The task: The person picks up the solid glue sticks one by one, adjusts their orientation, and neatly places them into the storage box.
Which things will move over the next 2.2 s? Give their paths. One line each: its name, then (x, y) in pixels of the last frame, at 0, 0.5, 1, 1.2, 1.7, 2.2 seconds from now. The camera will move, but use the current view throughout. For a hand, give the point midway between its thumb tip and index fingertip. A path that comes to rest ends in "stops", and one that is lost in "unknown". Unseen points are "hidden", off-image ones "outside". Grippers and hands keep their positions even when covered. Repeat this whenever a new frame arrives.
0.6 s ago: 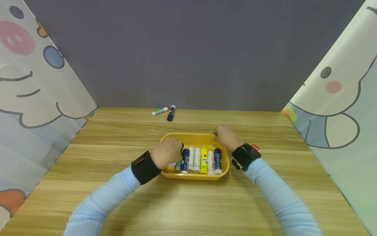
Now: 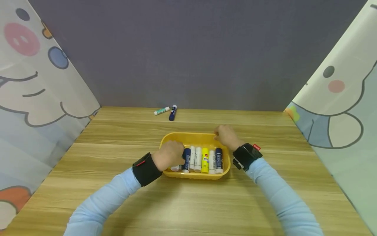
left hand: (181, 162) (182, 162) (182, 161) (181, 161) (177, 144) (167, 118)

